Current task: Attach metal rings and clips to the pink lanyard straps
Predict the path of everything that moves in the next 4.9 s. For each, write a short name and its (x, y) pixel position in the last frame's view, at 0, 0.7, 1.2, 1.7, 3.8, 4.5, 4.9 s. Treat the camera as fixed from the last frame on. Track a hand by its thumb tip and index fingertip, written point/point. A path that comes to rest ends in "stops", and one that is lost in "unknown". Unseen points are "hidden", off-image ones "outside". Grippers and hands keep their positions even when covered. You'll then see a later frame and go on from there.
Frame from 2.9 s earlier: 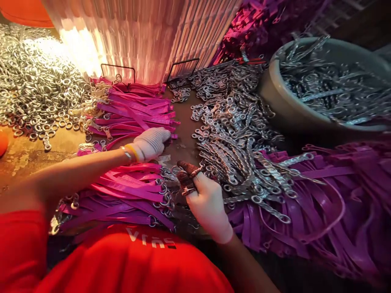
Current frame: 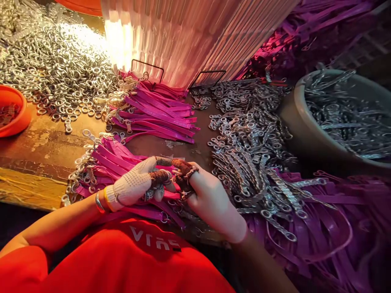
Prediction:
handful of metal rings: (148, 195) hidden hidden hidden (132, 179) (138, 189) (143, 195)
silver braided strap with clip: (178, 173) (178, 184) (190, 179) (203, 177) hidden hidden hidden
metal ring: (170, 175) (172, 177) (184, 169) (201, 164) hidden hidden hidden
metal ring: hidden hidden hidden hidden (148, 164) (162, 172) (165, 171)
left hand: (174, 172)/(179, 166) (171, 175)/(168, 183) (186, 160)/(179, 168) (198, 148)/(196, 146) (156, 151)/(164, 162) (162, 185)/(169, 166) (166, 176)/(160, 185)
right hand: (186, 183)/(171, 168) (180, 187)/(184, 194) (190, 172)/(187, 171) (206, 170)/(200, 161) (282, 172)/(277, 174) (170, 180)/(161, 166) (178, 179)/(170, 160)

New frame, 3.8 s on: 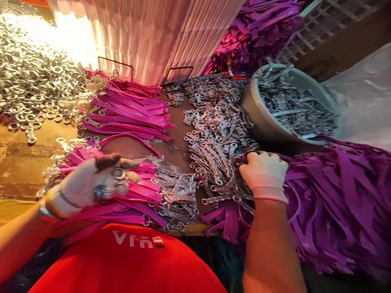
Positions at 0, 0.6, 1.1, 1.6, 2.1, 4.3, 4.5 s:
handful of metal rings: (101, 192) (110, 201) (116, 207) hidden hidden (119, 183) (127, 190)
pink lanyard strap: (130, 137) (130, 137) (130, 137) (130, 137) (119, 140) hidden hidden
silver braided strap with clip: hidden (140, 180) (142, 178) (155, 177) (166, 174) hidden hidden
metal ring: (119, 173) (136, 178) (138, 178) (152, 170) (164, 165) hidden hidden
metal ring: hidden hidden hidden hidden hidden (126, 167) (139, 171)
left hand: (125, 159)/(137, 168) (137, 192)/(144, 171) (138, 184)/(134, 192) (152, 171)/(148, 180) (155, 161)/(155, 163) (130, 145)/(140, 162) (142, 157)/(152, 166)
right hand: (245, 161)/(242, 163) (144, 186)/(134, 173) (151, 184)/(141, 166) (158, 179)/(158, 180) (173, 177)/(162, 163) (219, 148)/(223, 154) (218, 145)/(221, 152)

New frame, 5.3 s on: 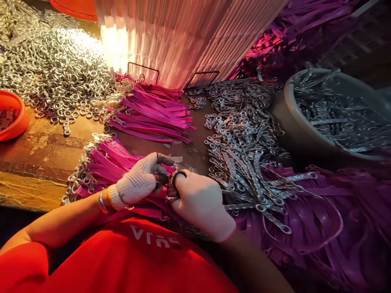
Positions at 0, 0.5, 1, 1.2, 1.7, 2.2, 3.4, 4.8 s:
pink lanyard strap: hidden (138, 133) (136, 144) (149, 151) (149, 155) (162, 165) (146, 174) hidden
pink lanyard strap: hidden hidden (157, 137) (157, 137) (157, 137) (157, 137) (157, 137) (150, 133)
silver braided strap with clip: (171, 173) (192, 172) (179, 178) (175, 183) (174, 185) (201, 186) hidden hidden
silver braided strap with clip: hidden hidden hidden hidden hidden hidden (163, 211) (208, 167)
metal ring: (169, 169) (190, 159) (174, 169) (171, 169) (166, 178) (197, 181) hidden hidden
left hand: (167, 179)/(173, 164) (172, 140)/(171, 139) (176, 161)/(165, 173) (175, 175)/(168, 183) (161, 181)/(163, 185) (131, 152)/(131, 154) (164, 205)/(160, 219) (183, 148)/(187, 147)
right hand: (175, 187)/(175, 186) (196, 166)/(185, 163) (185, 181)/(173, 172) (183, 185)/(177, 183) (185, 188)/(177, 185) (198, 192)/(193, 184) (158, 216)/(149, 193) (214, 166)/(203, 157)

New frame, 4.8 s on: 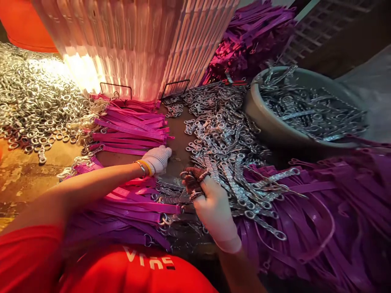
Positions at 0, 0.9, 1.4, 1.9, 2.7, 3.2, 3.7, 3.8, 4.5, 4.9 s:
pink lanyard strap: (129, 151) (111, 174) (112, 179) (126, 181) hidden hidden hidden hidden hidden hidden
silver braided strap with clip: (185, 184) (150, 198) (148, 204) hidden hidden hidden hidden hidden hidden hidden
silver braided strap with clip: hidden hidden hidden (212, 173) (152, 193) (139, 201) (143, 197) (144, 195) (156, 187) (173, 183)
metal ring: hidden hidden hidden hidden (135, 200) (135, 198) (140, 194) (142, 193) (156, 182) (171, 172)
left hand: (164, 163)/(169, 160) (140, 197)/(139, 205) (127, 207)/(130, 213) (98, 187)/(106, 176) (134, 194)/(134, 178) (138, 201)/(140, 184) (141, 202)/(143, 184) (141, 202)/(143, 184) (162, 173)/(162, 167) (157, 138)/(162, 138)
right hand: (189, 183)/(179, 174) (159, 204)/(144, 187) (151, 209)/(149, 212) (215, 179)/(214, 174) (157, 202)/(152, 189) (153, 211)/(130, 198) (153, 203)/(139, 182) (157, 204)/(141, 182) (161, 194)/(160, 195) (181, 188)/(169, 175)

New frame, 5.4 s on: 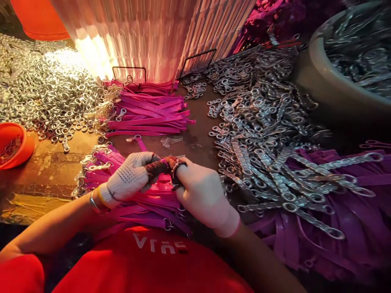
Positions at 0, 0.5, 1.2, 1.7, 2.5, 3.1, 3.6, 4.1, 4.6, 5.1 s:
pink lanyard strap: (145, 151) (138, 159) (129, 162) (141, 169) hidden hidden hidden hidden hidden hidden
pink lanyard strap: hidden hidden hidden hidden hidden hidden (138, 120) (118, 146) (124, 164) (124, 161)
silver braided strap with clip: (176, 175) (170, 184) (169, 185) hidden hidden hidden hidden hidden hidden hidden
silver braided strap with clip: hidden hidden hidden (234, 150) (166, 181) (166, 179) (187, 170) (175, 166) (169, 182) (166, 180)
metal ring: (169, 165) (164, 177) hidden hidden hidden hidden hidden hidden hidden hidden
metal ring: hidden hidden hidden hidden (158, 178) (162, 176) (183, 162) (170, 158) (160, 175) (160, 173)
left hand: (167, 164)/(157, 178) (156, 189)/(161, 190) (151, 187)/(152, 194) (120, 181)/(125, 168) (157, 190)/(157, 168) (160, 176)/(161, 168) (171, 120)/(175, 119) (162, 150)/(160, 159) (160, 184)/(162, 190) (155, 183)/(162, 185)
right hand: (183, 180)/(172, 174) (179, 187)/(169, 180) (175, 193)/(170, 192) (241, 151)/(241, 151) (158, 191)/(152, 172) (168, 194)/(171, 200) (193, 174)/(181, 167) (187, 173)/(177, 172) (176, 183)/(173, 189) (174, 182)/(166, 178)

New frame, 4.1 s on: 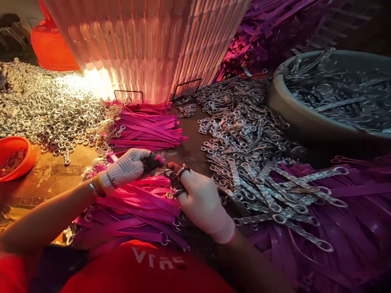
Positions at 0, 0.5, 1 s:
pink lanyard strap: (119, 160) (123, 176) (124, 173)
silver braided strap with clip: (171, 179) (166, 195) (164, 192)
metal ring: (167, 172) (158, 188) (158, 186)
left hand: (159, 164)/(157, 172) (157, 196)/(159, 202) (152, 196)/(159, 198)
right hand: (182, 186)/(173, 184) (173, 196)/(170, 201) (171, 195)/(163, 190)

